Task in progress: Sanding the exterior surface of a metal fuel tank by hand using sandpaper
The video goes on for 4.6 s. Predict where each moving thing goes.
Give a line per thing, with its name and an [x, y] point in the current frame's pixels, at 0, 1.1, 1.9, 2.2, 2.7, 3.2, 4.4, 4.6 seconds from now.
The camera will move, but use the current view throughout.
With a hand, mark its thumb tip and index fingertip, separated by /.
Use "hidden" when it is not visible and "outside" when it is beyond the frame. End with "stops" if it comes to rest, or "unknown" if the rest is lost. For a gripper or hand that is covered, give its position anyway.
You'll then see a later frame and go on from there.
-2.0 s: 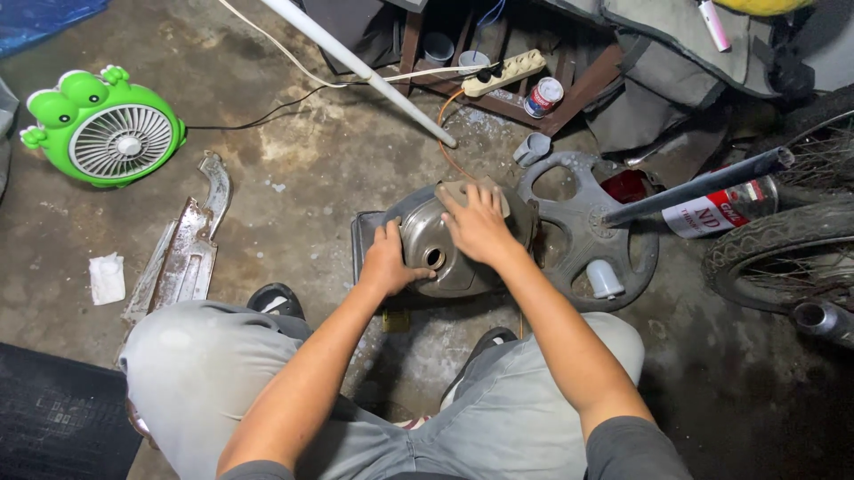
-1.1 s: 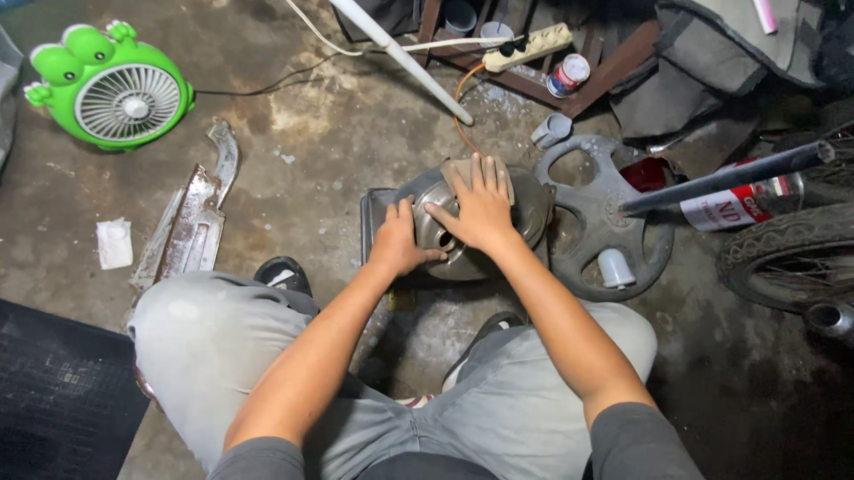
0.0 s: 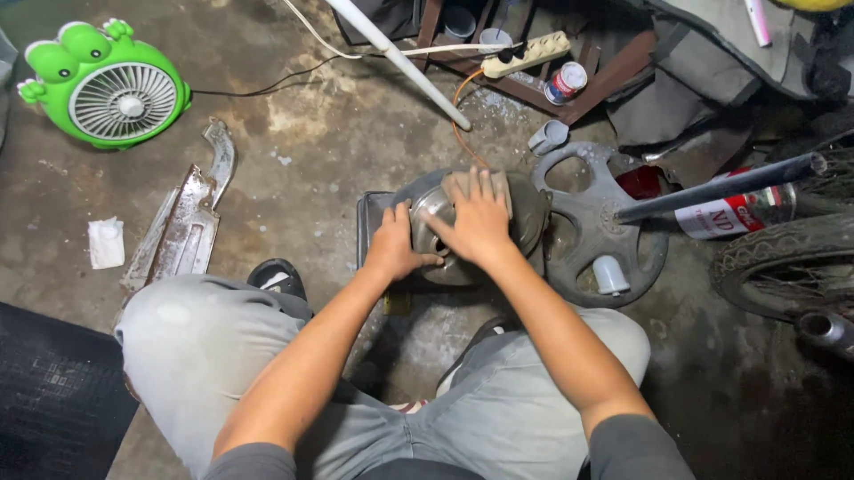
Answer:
brown sandpaper sheet: [480, 191] [479, 196] [478, 198] [478, 195] [476, 194] [482, 194] [526, 198] [568, 201]
metal fuel tank: [467, 225] [468, 224] [469, 223] [469, 221] [469, 221] [471, 224] [516, 229] [566, 227]
left hand: [436, 262]/[408, 205] [434, 261]/[406, 204] [434, 262]/[406, 203] [435, 260]/[406, 203] [435, 260]/[405, 202] [435, 264]/[406, 204] [478, 262]/[446, 207] [523, 264]/[491, 206]
right hand: [422, 218]/[453, 181] [418, 225]/[445, 191] [436, 214]/[450, 189] [437, 215]/[450, 183] [425, 221]/[450, 186] [424, 212]/[455, 182] [476, 209]/[497, 186] [516, 219]/[540, 188]

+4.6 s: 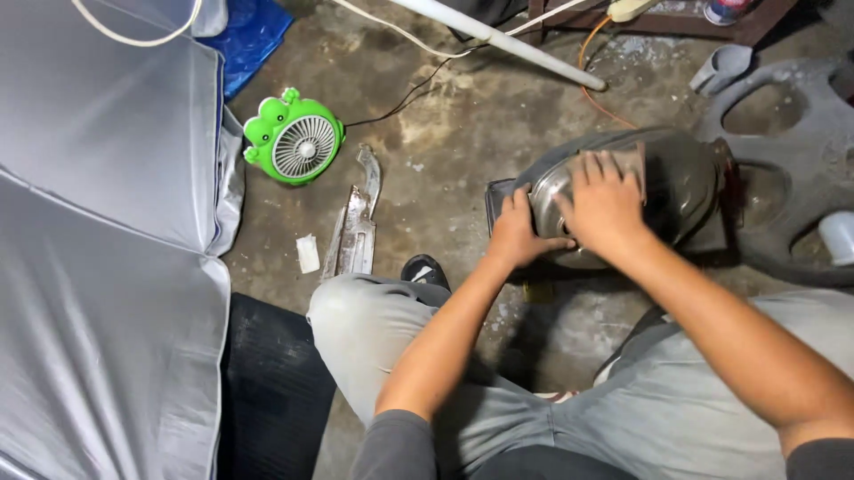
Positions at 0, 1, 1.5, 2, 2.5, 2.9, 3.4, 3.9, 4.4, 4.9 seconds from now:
brown sandpaper sheet: [612, 169] [510, 185] [508, 182] [514, 189] [516, 174] [507, 169] [501, 172] [496, 171] [503, 161] [501, 157]
metal fuel tank: [614, 199] [505, 215] [503, 214] [502, 215] [496, 208] [495, 213] [500, 214] stops
left hand: [568, 246]/[527, 188] [470, 261]/[435, 205] stops
right hand: [556, 198]/[579, 161] [467, 202]/[480, 174] [468, 196]/[476, 175] [479, 206]/[479, 181] [488, 199]/[475, 176] [485, 197]/[474, 171] [478, 198]/[469, 172] [473, 209]/[462, 174] [484, 192]/[475, 162] [485, 188]/[475, 161]

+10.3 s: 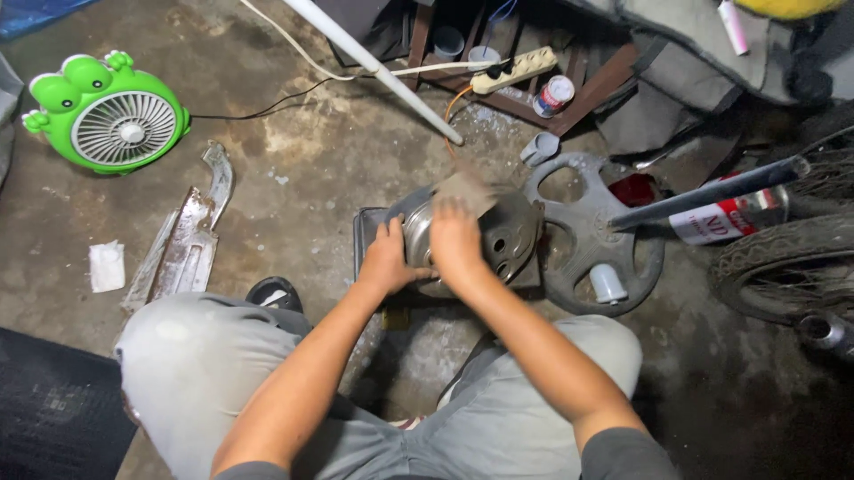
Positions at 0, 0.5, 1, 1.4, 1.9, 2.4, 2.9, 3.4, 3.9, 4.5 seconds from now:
brown sandpaper sheet: [464, 195] [461, 189] [446, 202] [445, 206] [529, 196] [486, 188] [473, 220] [479, 218] [474, 212] [504, 218]
left hand: [430, 276]/[400, 219] [428, 275]/[401, 220] [424, 274]/[399, 222] [429, 275]/[400, 219] [431, 275]/[401, 218] [430, 274]/[401, 217] [427, 271]/[401, 218] [424, 271]/[393, 219] [419, 265]/[380, 207] [428, 265]/[400, 223]
right hand: [440, 219]/[436, 203] [449, 212]/[442, 203] [428, 239]/[424, 223] [433, 234]/[428, 216] [505, 214]/[503, 199] [474, 218]/[462, 187] [425, 236]/[453, 209] [430, 225]/[458, 207] [425, 221]/[450, 200] [466, 221]/[484, 205]

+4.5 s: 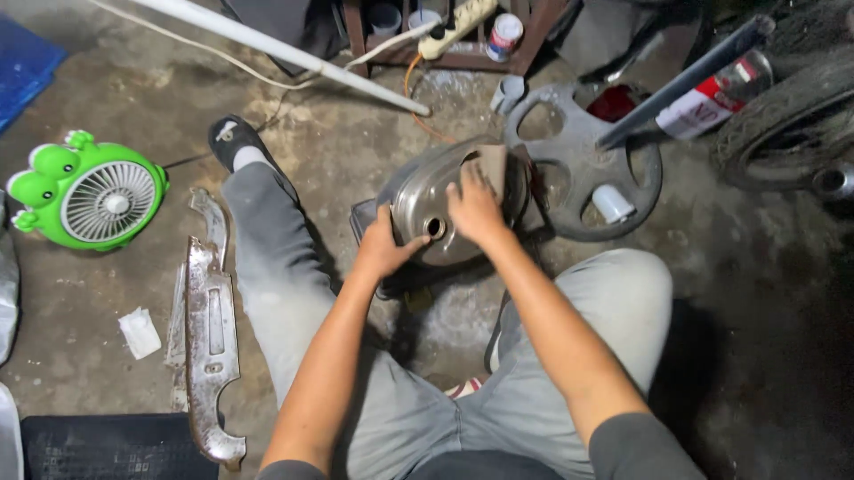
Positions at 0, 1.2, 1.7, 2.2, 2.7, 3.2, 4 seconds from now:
brown sandpaper sheet: [487, 172] [444, 203] [443, 204] [441, 221] [440, 195] [435, 221] [439, 197]
left hand: [427, 239]/[390, 209] [385, 215]/[377, 219] [393, 222]/[384, 220] stops
right hand: [451, 187]/[465, 165] [413, 238]/[422, 207] [417, 240]/[422, 206] [408, 264]/[418, 224] [414, 236]/[421, 202] [408, 262]/[419, 230] [418, 236]/[425, 204]

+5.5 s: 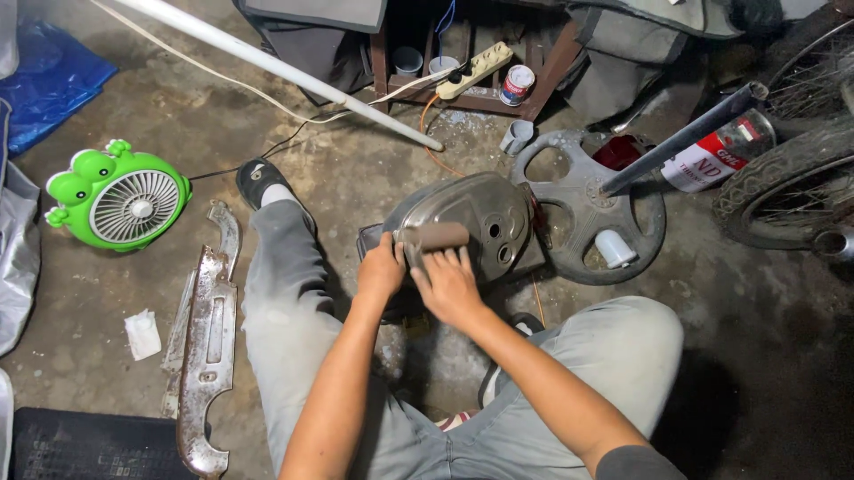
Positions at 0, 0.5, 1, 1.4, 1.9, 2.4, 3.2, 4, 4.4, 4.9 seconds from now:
brown sandpaper sheet: [435, 240] [437, 236] [441, 227] [442, 226] [434, 242] [439, 230] [432, 236] [448, 230] [448, 226] [456, 237]
left hand: [398, 245]/[390, 240] [399, 242]/[391, 238] [398, 244]/[390, 239] [399, 243]/[390, 238] [399, 246]/[390, 239] [399, 246]/[390, 239] [394, 240]/[383, 233] [379, 248]/[374, 253] [396, 253]/[386, 245] [394, 252]/[382, 243]
right hand: [413, 271]/[424, 257] [417, 266]/[424, 253] [418, 257]/[427, 241] [418, 260]/[429, 243] [411, 277]/[424, 265] [421, 263]/[429, 246] [424, 269]/[423, 256] [446, 252]/[441, 237] [432, 255]/[437, 231] [438, 264]/[446, 250]

